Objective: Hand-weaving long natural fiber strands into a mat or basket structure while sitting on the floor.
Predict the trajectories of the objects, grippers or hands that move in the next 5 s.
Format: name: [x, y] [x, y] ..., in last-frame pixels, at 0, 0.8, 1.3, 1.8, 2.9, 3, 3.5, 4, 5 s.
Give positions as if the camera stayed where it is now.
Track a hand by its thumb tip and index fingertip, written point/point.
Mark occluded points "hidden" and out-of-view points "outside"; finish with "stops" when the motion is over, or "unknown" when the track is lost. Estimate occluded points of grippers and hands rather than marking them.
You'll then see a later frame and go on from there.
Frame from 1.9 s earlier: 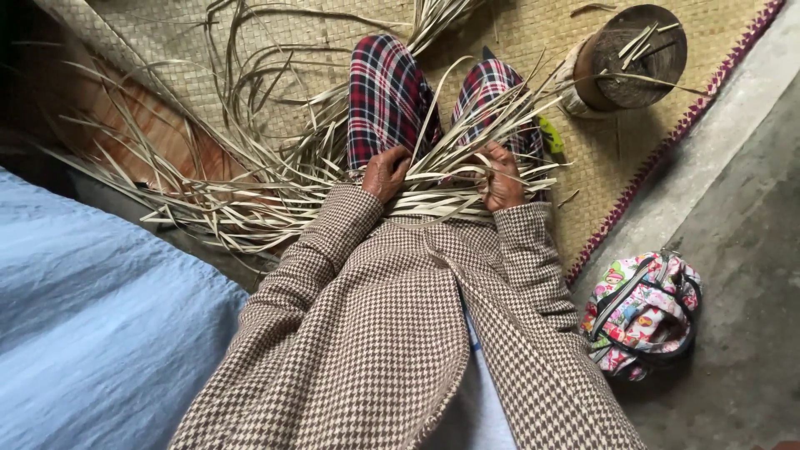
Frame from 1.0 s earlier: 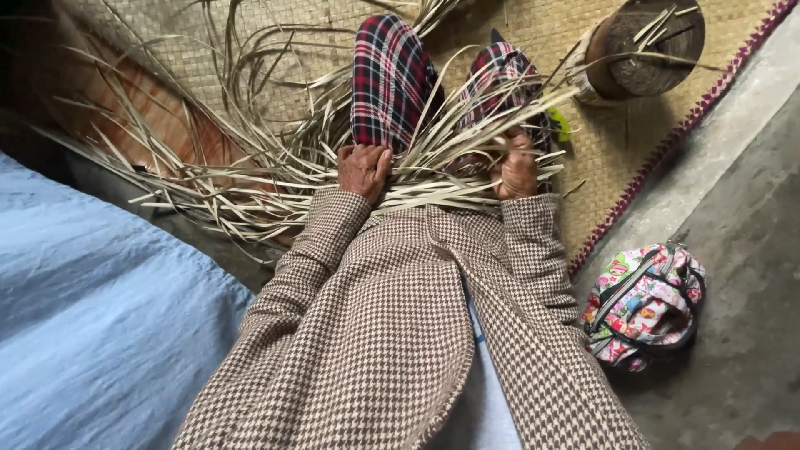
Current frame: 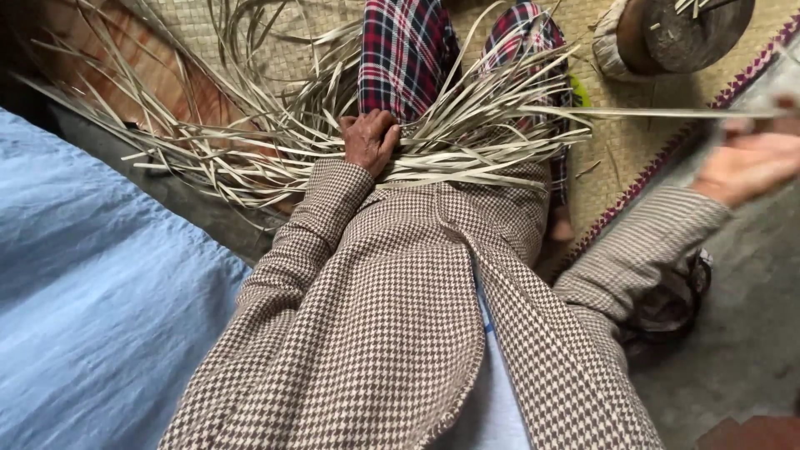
single long pale fiber strand: [612, 112] [585, 114] [443, 96] [455, 94] [448, 90] [442, 92] [418, 104] [439, 99] [412, 54]
left hand: [398, 125]/[394, 128] [394, 111]/[395, 118] [401, 113]/[399, 118] [401, 115]/[400, 117] [398, 114]/[395, 118] [397, 113]/[395, 119] [397, 113]/[396, 119] [398, 117]/[396, 119] [436, 110]/[440, 91]
right hand: outside/[793, 107] [413, 110]/[422, 114] [441, 123]/[450, 121] [462, 109]/[481, 118] [416, 126]/[422, 132] [429, 128]/[432, 138] [441, 116]/[430, 89] [401, 136]/[406, 138] [460, 124]/[458, 131]

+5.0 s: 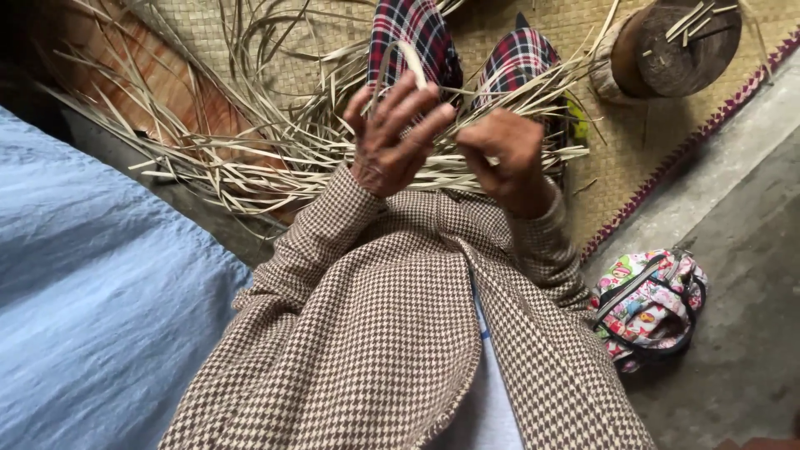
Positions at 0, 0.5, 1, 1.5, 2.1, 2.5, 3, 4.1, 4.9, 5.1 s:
single long pale fiber strand: [419, 69] [480, 89] [406, 71] [472, 78] [493, 182] [463, 123] [451, 130] [438, 91] [429, 67] [364, 52]
left hand: [440, 121]/[444, 103] [359, 95]/[367, 83] [118, 88]/[143, 82] [404, 98]/[404, 93] [510, 136]/[533, 55] [544, 155]/[562, 95] [534, 120]/[548, 107] [482, 70]/[484, 81] outside outside
right hand: [462, 134]/[461, 141] [618, 83]/[605, 81] [723, 66]/[726, 57] [615, 53]/[616, 58] [562, 119]/[550, 120] [546, 100]/[577, 91] [529, 101]/[527, 105] [514, 129]/[509, 125] [510, 156]/[513, 153] [510, 150]/[515, 151]

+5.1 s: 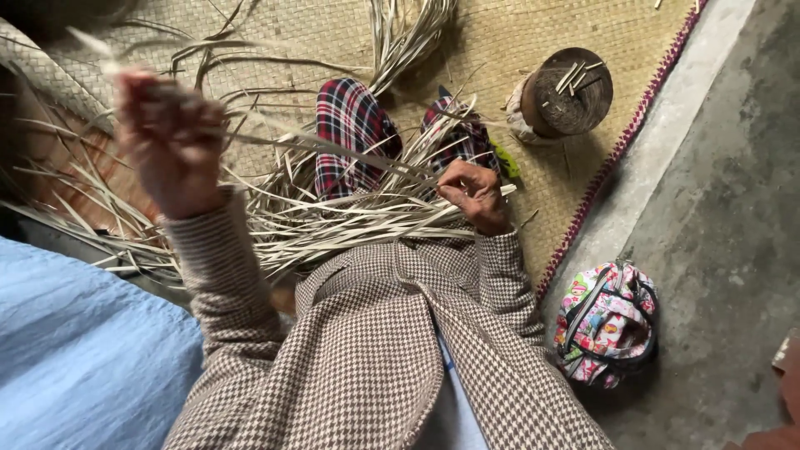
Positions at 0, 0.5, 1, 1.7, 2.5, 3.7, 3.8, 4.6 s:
bundle of long pale fiber strands: [325, 230] [325, 230] [325, 230] [325, 230] [340, 222] [315, 228] [312, 229] [339, 228]
single long pale fiber strand: [300, 135] [251, 184] [255, 186] [296, 181] [339, 196] hidden hidden hidden
left hand: [126, 79]/[142, 84] [68, 176]/[90, 177] [207, 180]/[210, 181] [179, 185]/[187, 182] [161, 233]/[129, 236] [158, 247]/[166, 236] stops
right hand: [439, 194]/[442, 194] [437, 204]/[440, 206] [478, 177]/[478, 176] [525, 177]/[526, 182] [515, 176]/[513, 167] [500, 190]/[499, 181] [498, 189]/[499, 180] [521, 195]/[522, 185]

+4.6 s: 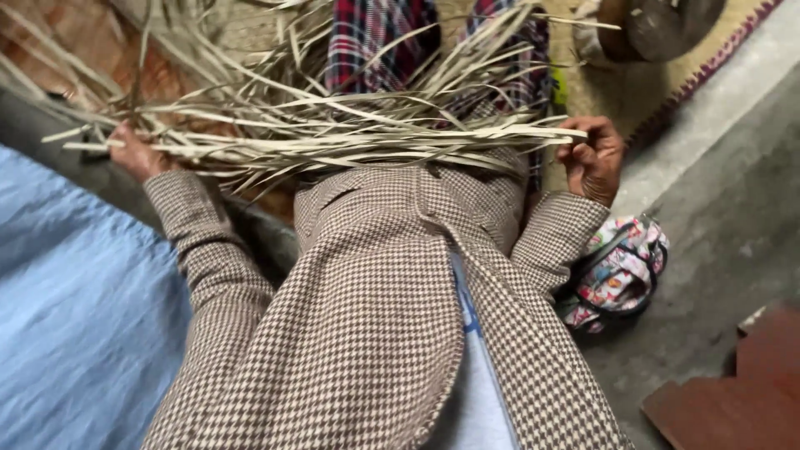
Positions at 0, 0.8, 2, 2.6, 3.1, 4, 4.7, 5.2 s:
bundle of long pale fiber strands: [344, 141] [343, 137] [343, 133] [342, 137] [340, 141] [343, 136] [334, 126] [343, 136]
left hand: [125, 127]/[130, 121] [262, 25]/[261, 4] [491, 139]/[495, 102] [502, 160]/[513, 153] [496, 216]/[503, 200] [481, 211]/[501, 153] [487, 134]/[472, 135] [502, 145]/[490, 139]
right hand: [581, 146]/[583, 131] [583, 137]/[591, 119] [603, 119]/[561, 99] [622, 152]/[569, 128] [534, 101]/[533, 84] [530, 177]/[532, 176] [533, 172]/[529, 133] [481, 137]/[467, 79]

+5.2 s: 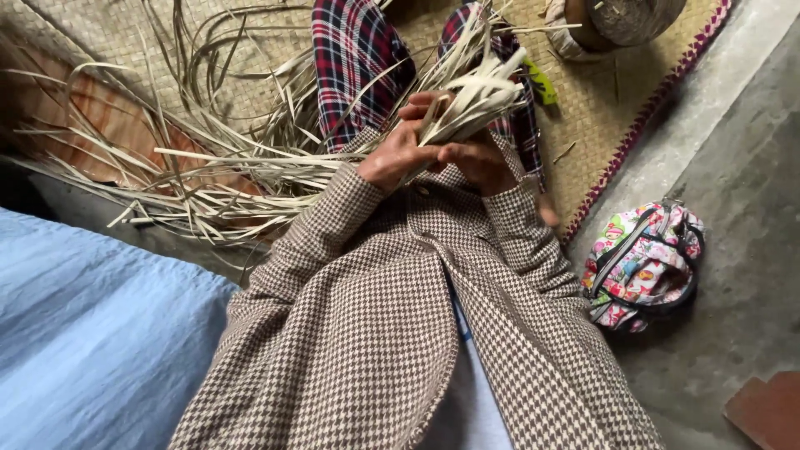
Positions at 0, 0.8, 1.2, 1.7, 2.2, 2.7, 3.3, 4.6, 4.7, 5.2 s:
left hand: [460, 148]/[451, 145] [400, 113]/[407, 98] [395, 114]/[394, 113] [413, 119]/[406, 119] [408, 110]/[407, 111] [412, 116]/[413, 105] [405, 119]/[405, 119] [433, 114]/[438, 102] [430, 118]/[428, 116] [432, 121]/[420, 101]
right hand: [429, 146]/[413, 97] [462, 111]/[446, 106] [462, 105]/[456, 91] [465, 103]/[454, 76] [459, 112]/[455, 88] [456, 115]/[456, 80] [463, 106]/[452, 87] [459, 121]/[446, 97] [463, 117]/[450, 89] [483, 108]/[450, 88]

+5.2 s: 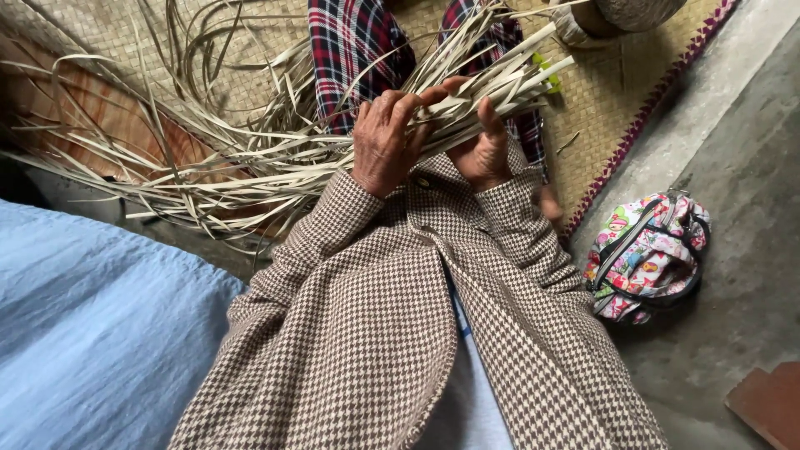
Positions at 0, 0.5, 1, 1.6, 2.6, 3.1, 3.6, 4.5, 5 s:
left hand: [431, 116]/[418, 96] [435, 117]/[428, 111] [427, 111]/[427, 102] [446, 91]/[442, 88] [495, 140]/[459, 47] [472, 103]/[461, 86] [482, 136]/[478, 105] [483, 144]/[496, 111] [487, 140]/[491, 107]
right hand: [484, 103]/[449, 82] [485, 109]/[464, 89] [479, 114]/[466, 84] [447, 140]/[441, 137] [435, 161]/[431, 140] [468, 161]/[476, 156] [491, 112]/[490, 97] [551, 74]/[557, 61] [524, 103]/[533, 102]

